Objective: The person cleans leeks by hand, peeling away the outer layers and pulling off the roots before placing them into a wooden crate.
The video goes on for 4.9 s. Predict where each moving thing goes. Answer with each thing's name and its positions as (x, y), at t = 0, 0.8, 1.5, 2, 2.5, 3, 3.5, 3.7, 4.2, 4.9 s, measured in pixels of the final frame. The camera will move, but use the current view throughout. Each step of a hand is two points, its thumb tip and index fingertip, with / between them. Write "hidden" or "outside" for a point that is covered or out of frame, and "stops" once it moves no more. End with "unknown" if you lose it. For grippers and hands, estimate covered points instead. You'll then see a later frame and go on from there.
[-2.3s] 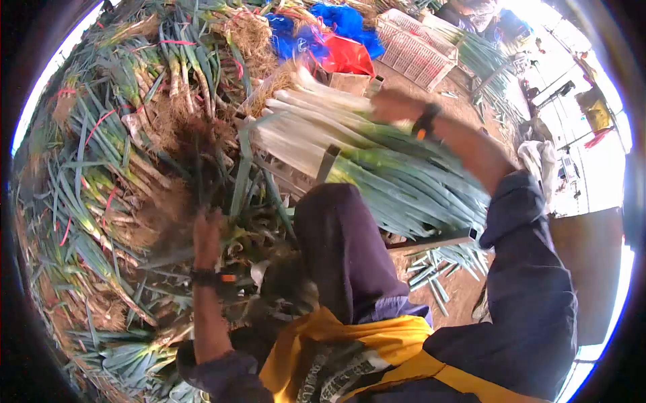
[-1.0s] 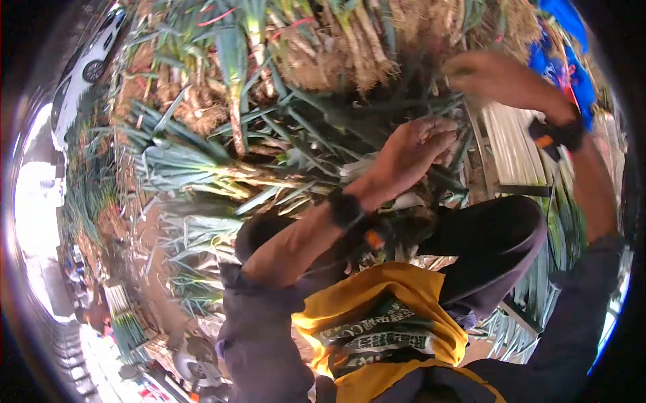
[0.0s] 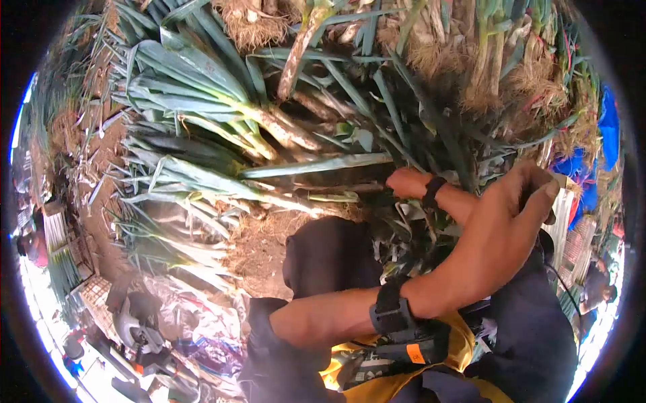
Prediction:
thick leek with broad leaves: (315, 18) (348, 3) (524, 81) (488, 114) (481, 105) (391, 69) (443, 77) (439, 70) (429, 67) (377, 41)
left hand: (551, 189)/(548, 195) (525, 106)/(527, 109) (474, 89)/(467, 75) (609, 134)/(572, 77) (575, 99)/(547, 62) (496, 17)/outside (555, 76)/(488, 13) (596, 96)/(526, 15) (529, 127)/(511, 76) (466, 45)/(443, 29)
right hand: (351, 170)/(356, 157) (325, 51)/(323, 55) (580, 226)/(553, 205) (533, 339)/(545, 307) (565, 223)/(569, 171) (443, 229)/(439, 215) (534, 211)/(570, 188) (514, 176)/(540, 143) (550, 204)/(545, 155) (504, 205)/(501, 187)

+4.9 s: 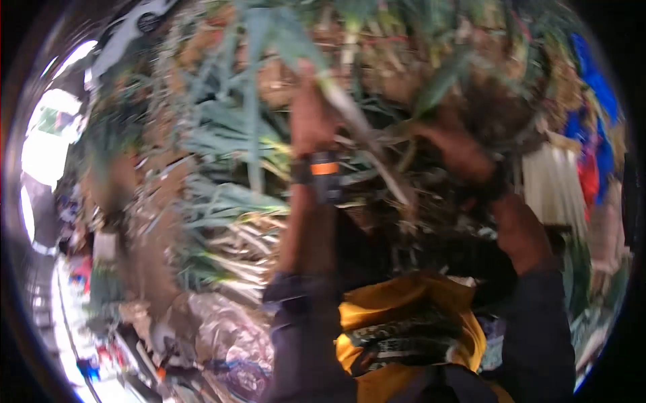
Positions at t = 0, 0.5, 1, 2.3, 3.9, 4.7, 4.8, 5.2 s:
thick leek with broad leaves: (325, 83) (327, 80) (324, 79) (370, 81) (361, 86) (367, 93) (367, 86) (358, 96)
left hand: (315, 68)/(325, 65) (307, 61)/(315, 60) (309, 62)/(317, 60) (340, 60)/(362, 59) (352, 94)/(344, 72) (348, 97)/(339, 66) (359, 87)/(350, 57) (331, 60)/(332, 41)
right hand: (429, 142)/(415, 129) (425, 135)/(426, 120) (413, 227)/(421, 221) (371, 97)/(373, 75) (421, 109)/(408, 83) (366, 103)/(370, 89) (374, 101)/(376, 87) (378, 109)/(379, 99)

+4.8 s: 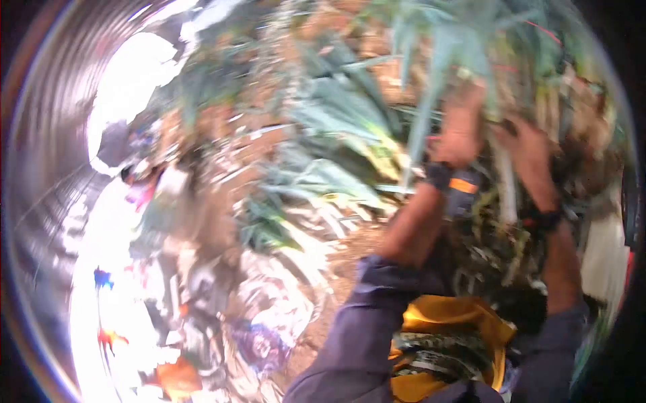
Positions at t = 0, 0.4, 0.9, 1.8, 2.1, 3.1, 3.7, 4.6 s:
thick leek with broad leaves: (493, 113) (488, 121) (486, 120) (461, 107) (417, 95) (439, 92) (447, 93) (431, 90)
left hand: (487, 112)/(484, 83) (476, 82)/(475, 64) (459, 78)/(467, 77) (434, 65)/(435, 64) (391, 64)/(389, 57) (400, 68)/(412, 68) (427, 67)/(418, 62) (395, 69)/(412, 70)
right hand: (495, 128)/(498, 116) (499, 137)/(501, 128) (510, 180)/(503, 170) (520, 264)/(523, 257) (527, 242)/(531, 226) (525, 209)/(526, 187) (497, 171)/(498, 163) (515, 185)/(515, 174)

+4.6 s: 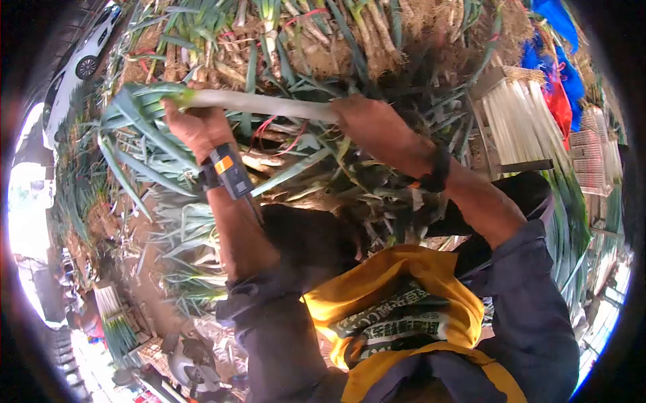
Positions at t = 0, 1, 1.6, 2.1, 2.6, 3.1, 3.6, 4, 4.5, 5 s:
thick leek with broad leaves: (197, 98) (238, 76) (244, 77) (191, 95) (238, 69) (242, 82) (255, 80) (251, 79) (200, 102) (200, 99)
left hand: (162, 101)/(181, 88) (197, 66)/(215, 55) (199, 69)/(214, 58) (155, 94)/(181, 70) (223, 59)/(211, 45) (210, 56)/(219, 44) (228, 58)/(214, 42) (238, 63)/(219, 46) (202, 76)/(188, 68) (183, 81)/(167, 82)
right hand: (346, 121)/(341, 110) (275, 94)/(277, 66) (281, 47)/(286, 40) (366, 89)/(370, 87) (257, 77)/(258, 63) (251, 98)/(255, 81) (271, 92)/(266, 65) (279, 97)/(265, 81) (290, 152)/(280, 137) (361, 100)/(350, 76)

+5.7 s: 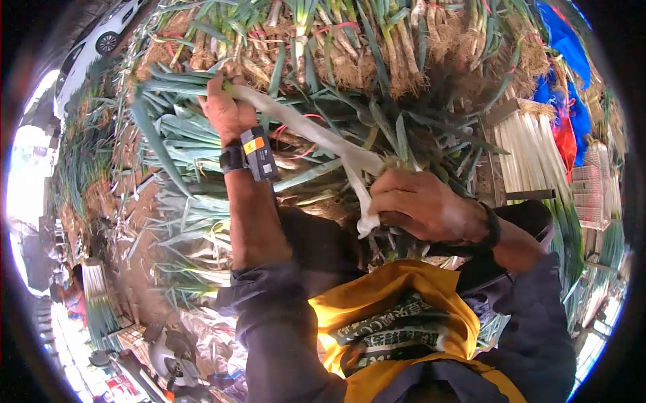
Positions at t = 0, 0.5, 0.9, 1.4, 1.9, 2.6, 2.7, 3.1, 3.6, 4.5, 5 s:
thick leek with broad leaves: (237, 92) (233, 114) (224, 111) (220, 105) (219, 106) (212, 103) (210, 102) (207, 102) (356, 52) (564, 193) (557, 183)
left hand: (223, 74)/(220, 72) (213, 99)/(205, 93) (220, 109)/(212, 107) (202, 99)/(191, 106) (193, 97)/(186, 108) (185, 92)/(193, 90) (175, 95)/(189, 87) (167, 106)/(188, 84) (353, 63)/(351, 56) (410, 66)/(412, 66) (413, 59)/(416, 59)
right hand: (384, 219)/(375, 209) (394, 193)/(389, 179) (534, 201)/(527, 174) (382, 125)/(356, 100) (360, 120)/(357, 108) (362, 131)/(363, 123) (358, 133)/(363, 124) (382, 158)/(378, 148) (351, 63)/(362, 38) (559, 199)/(563, 198) (555, 191)/(557, 189)

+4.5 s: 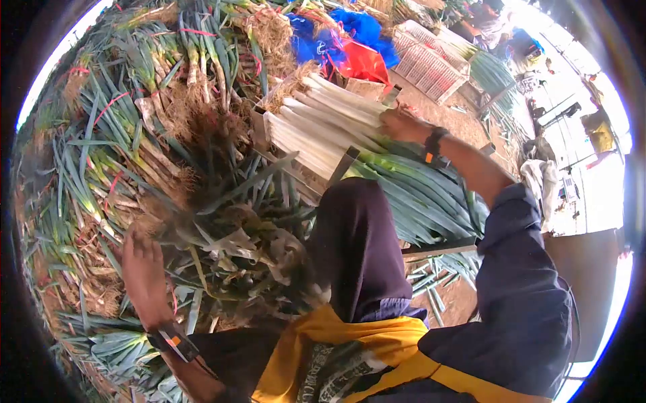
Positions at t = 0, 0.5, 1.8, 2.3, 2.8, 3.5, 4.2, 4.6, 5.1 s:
slender leek with long leaves: hidden hidden (110, 164) (105, 232) (95, 292) (83, 318) (89, 314) (97, 322) (99, 310)
left hand: (128, 236)/(134, 225) (132, 216)/(137, 208) (96, 264)/(100, 256) (97, 265)/(102, 252) (78, 295)/(80, 282) (76, 320)/(73, 307) (76, 315)/(77, 291) (80, 319)/(78, 293) (85, 319)/(82, 307)
right hand: (381, 131)/(386, 124) (375, 125)/(376, 120) (134, 187)/(132, 181) (145, 270)/(145, 245) (167, 321)/(159, 308) (151, 304)/(143, 289) (95, 317)/(88, 306) (98, 329)/(92, 318) (168, 304)/(166, 292)

